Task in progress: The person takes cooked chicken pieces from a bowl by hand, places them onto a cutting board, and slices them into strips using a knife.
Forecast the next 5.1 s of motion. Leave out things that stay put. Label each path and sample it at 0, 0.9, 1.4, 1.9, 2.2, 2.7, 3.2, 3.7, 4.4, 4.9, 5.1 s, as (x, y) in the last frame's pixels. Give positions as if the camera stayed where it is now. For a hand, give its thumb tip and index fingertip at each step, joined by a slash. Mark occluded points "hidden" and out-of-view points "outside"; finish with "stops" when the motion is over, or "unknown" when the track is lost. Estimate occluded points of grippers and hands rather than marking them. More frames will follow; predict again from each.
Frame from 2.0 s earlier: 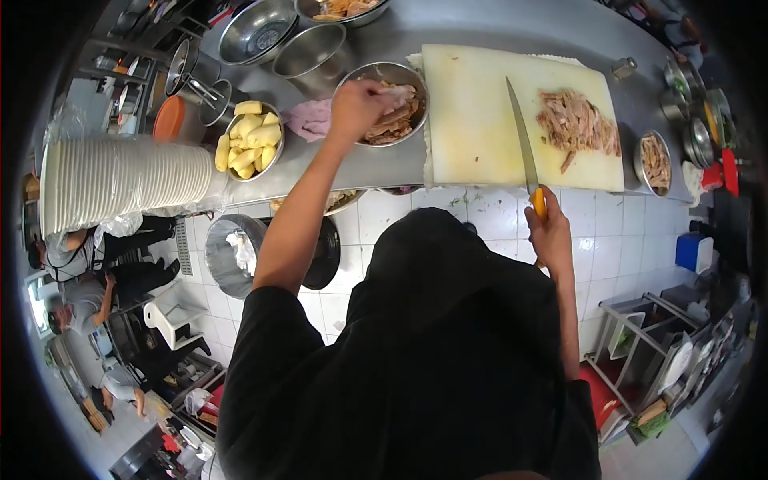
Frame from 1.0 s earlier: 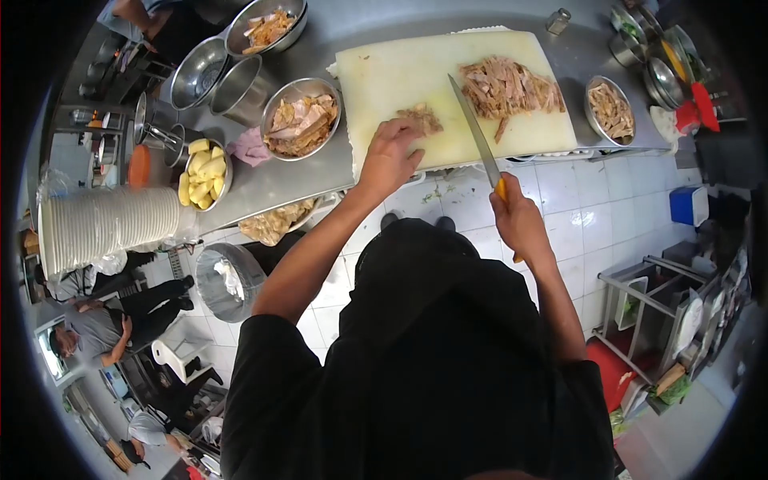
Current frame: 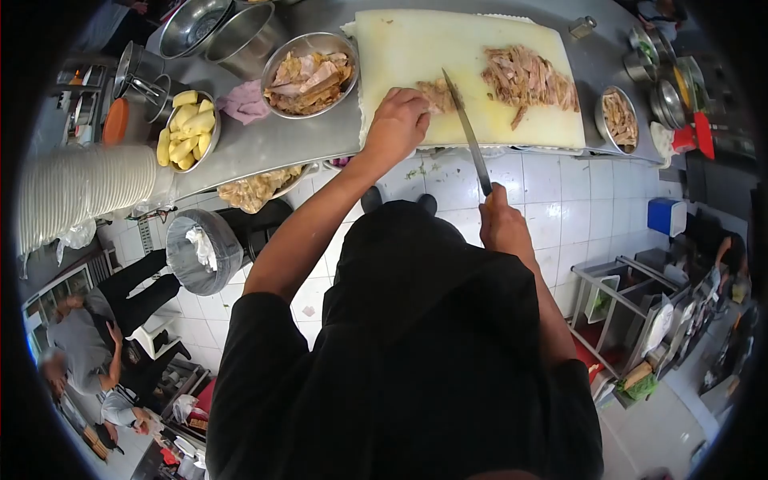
long knife with yellow handle: (475, 150) (466, 150) (474, 136) (459, 150) (462, 140) (490, 140) (537, 127) (486, 141) (485, 141) (503, 147) (504, 155)
flat piece of cooked chicken: (437, 96) (437, 97) (437, 97) (437, 97) (437, 97) (480, 83) hidden hidden hidden hidden hidden
pale chunk of cooked chicken: hidden hidden hidden hidden hidden hidden hidden (308, 68) (297, 61) (450, 55) (458, 107)
left hand: (425, 118)/(427, 109) (407, 113)/(407, 103) (391, 118)/(389, 107) (376, 122)/(373, 109) (373, 122)/(370, 109) (373, 123)/(369, 111) (338, 125)/(334, 111) (325, 73)/(313, 68) (291, 45)/(289, 45) (446, 62)/(456, 50) (442, 127)/(453, 116)
right hand: (484, 207)/(493, 187) (475, 204)/(485, 187) (474, 201)/(490, 182) (468, 209)/(479, 191) (471, 207)/(482, 187) (497, 196)/(506, 183) (530, 163)/(533, 159) (490, 187)/(497, 173) (486, 194)/(495, 178) (501, 190)/(510, 175) (501, 193)/(510, 179)

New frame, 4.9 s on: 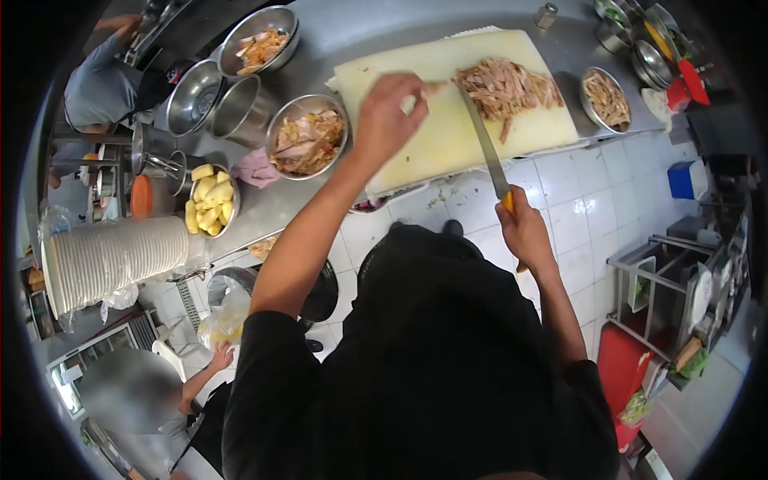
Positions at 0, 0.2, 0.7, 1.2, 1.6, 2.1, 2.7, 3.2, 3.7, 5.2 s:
long knife with yellow handle: (494, 164) (497, 171) (482, 175) (468, 148) (467, 140) (461, 134) (461, 139) (460, 130) (453, 137) (452, 99)
pale chunk of cooked chicken: (418, 94) (446, 137) (440, 141) (437, 141) (439, 141) (441, 143) (439, 143) (438, 140) (437, 136) (449, 129)
left hand: (417, 101)/(421, 87) (434, 159)/(441, 147) (437, 128)/(434, 118) (440, 131)/(437, 120) (440, 131)/(435, 121) (439, 132)/(436, 121) (434, 125)/(433, 118) (437, 129)/(435, 121) (436, 129)/(434, 122) (401, 130)/(397, 120)
right hand: (501, 206)/(508, 188) (502, 208)/(510, 193) (495, 221)/(503, 205) (473, 180)/(483, 168) (471, 164)/(485, 161) (466, 157)/(478, 153) (462, 161)/(477, 159) (462, 152)/(476, 149) (455, 160)/(471, 158) (452, 139)/(469, 129)

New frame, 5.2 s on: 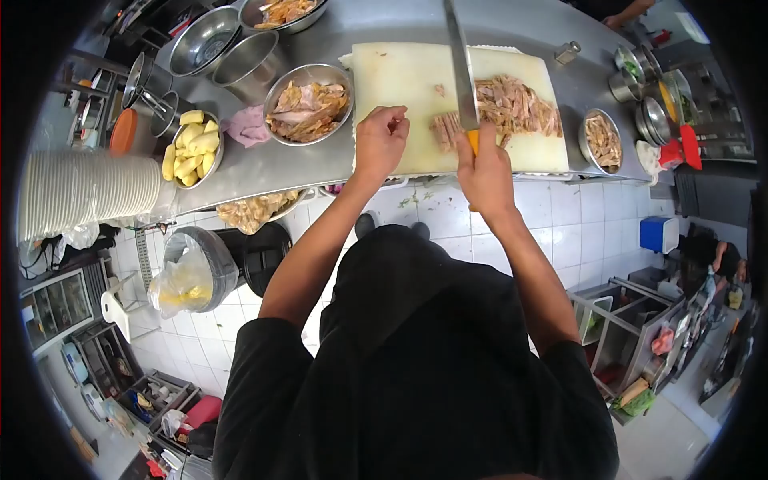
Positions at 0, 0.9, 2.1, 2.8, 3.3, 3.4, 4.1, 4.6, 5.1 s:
long knife with yellow handle: (467, 102) (484, 128) (461, 167) (488, 179) (479, 178) (490, 168) (474, 184) (498, 166) (483, 158)
pale chunk of cooked chicken: (446, 131) (446, 131) (446, 131) (446, 131) (446, 131) (446, 131) (446, 131) (487, 106) hidden
left hand: (406, 120)/(404, 110) (420, 129)/(422, 118) (423, 138)/(427, 135) (429, 123)/(437, 116) (440, 130)/(445, 124) (438, 129)/(441, 123) (408, 137)/(407, 124) (399, 110)/(398, 96) (402, 68)/(399, 60)
right hand: (456, 139)/(474, 134) (480, 159)/(493, 156) (460, 211)/(473, 202) (487, 226)/(500, 213) (482, 227)/(494, 220) (488, 221)/(501, 210) (482, 237)/(492, 220) (501, 210)/(510, 196) (479, 194)/(491, 185)

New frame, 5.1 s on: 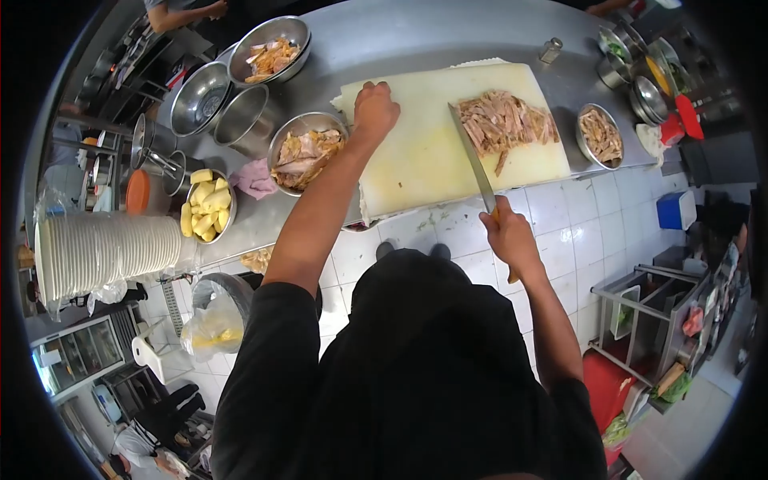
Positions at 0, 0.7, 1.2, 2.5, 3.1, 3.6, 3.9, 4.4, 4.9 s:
long knife with yellow handle: (482, 180) (525, 198) (547, 202) (465, 199) (462, 199) (482, 196) (489, 207) (492, 208) (481, 206)
long browned piece of cooked chicken: hidden hidden hidden (318, 160) (300, 149) (425, 139) (434, 148) (443, 155) (447, 163)
left hand: (391, 102)/(387, 94) (402, 102)/(401, 93) (482, 102)/(476, 91) (311, 171)/(317, 158) (288, 144)/(292, 140) (404, 135)/(409, 132) (430, 165)/(422, 150) (442, 158)/(434, 150) (442, 146)/(440, 141)
right hand: (483, 216)/(495, 205) (519, 238)/(524, 230) (539, 240)/(541, 234) (472, 236)/(478, 221) (466, 239)/(476, 223) (486, 234)/(494, 219) (494, 238)/(501, 216) (503, 248)/(507, 213) (493, 246)/(496, 210)

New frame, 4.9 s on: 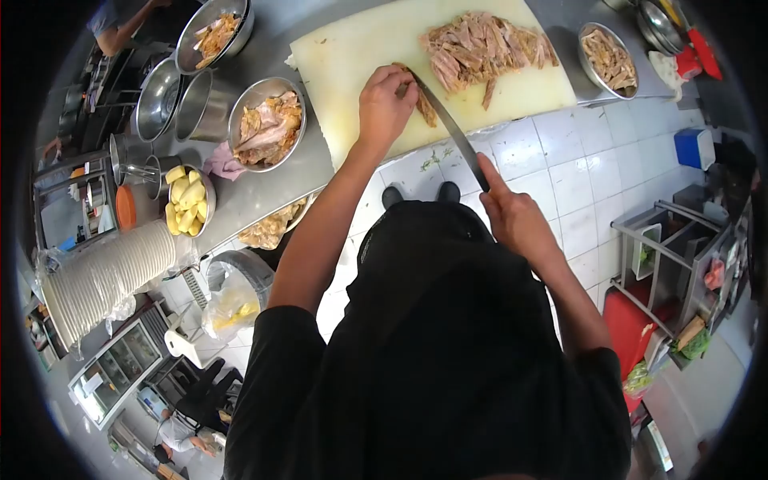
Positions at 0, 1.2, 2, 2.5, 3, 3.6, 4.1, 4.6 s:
long knife with yellow handle: (466, 149) (425, 102) (421, 96) (441, 79) (423, 83) (435, 84) (451, 79) (452, 123)
long browned piece of cooked chicken: (422, 102) (419, 96) (419, 87) (417, 84) (417, 84) (426, 91) (425, 85) (413, 96)
left hand: (413, 84)/(410, 78) (397, 82)/(393, 76) (406, 82)/(405, 79) (381, 99)/(377, 90) (364, 115)/(361, 108) (427, 90)/(427, 85) (424, 89)/(423, 83) (397, 103)/(394, 96)
right hand: (485, 195)/(485, 152) (431, 123)/(430, 82) (429, 124)/(430, 83) (454, 114)/(460, 97) (439, 116)/(430, 72) (443, 102)/(437, 63) (464, 92)/(448, 53) (472, 164)/(462, 117)

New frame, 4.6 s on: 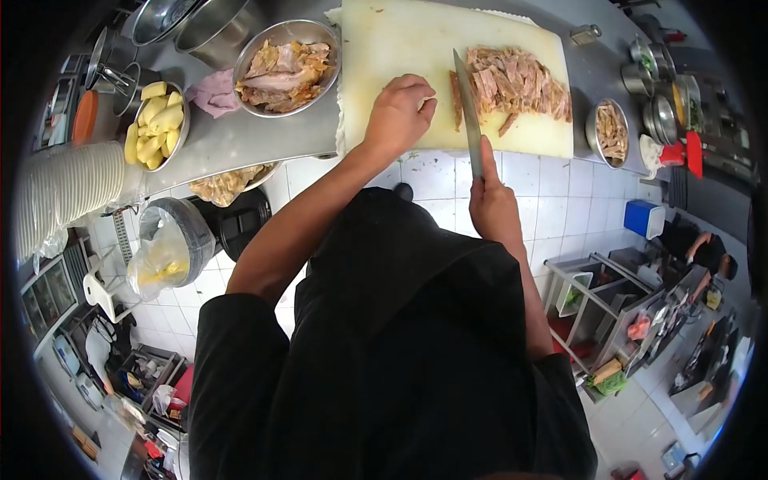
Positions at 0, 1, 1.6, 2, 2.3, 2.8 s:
long knife with yellow handle: (474, 138) (512, 65) (470, 100) (480, 94) (479, 95) (461, 99)
left hand: (432, 100)/(431, 92) (408, 98)/(409, 89) (460, 100)/(460, 100) (458, 99)/(459, 96) (438, 96)/(441, 90) (398, 92)/(399, 83)
right hand: (478, 180)/(487, 137) (507, 94)/(532, 50) (474, 124)/(477, 83) (486, 111)/(486, 73) (481, 121)/(490, 79) (465, 124)/(473, 80)

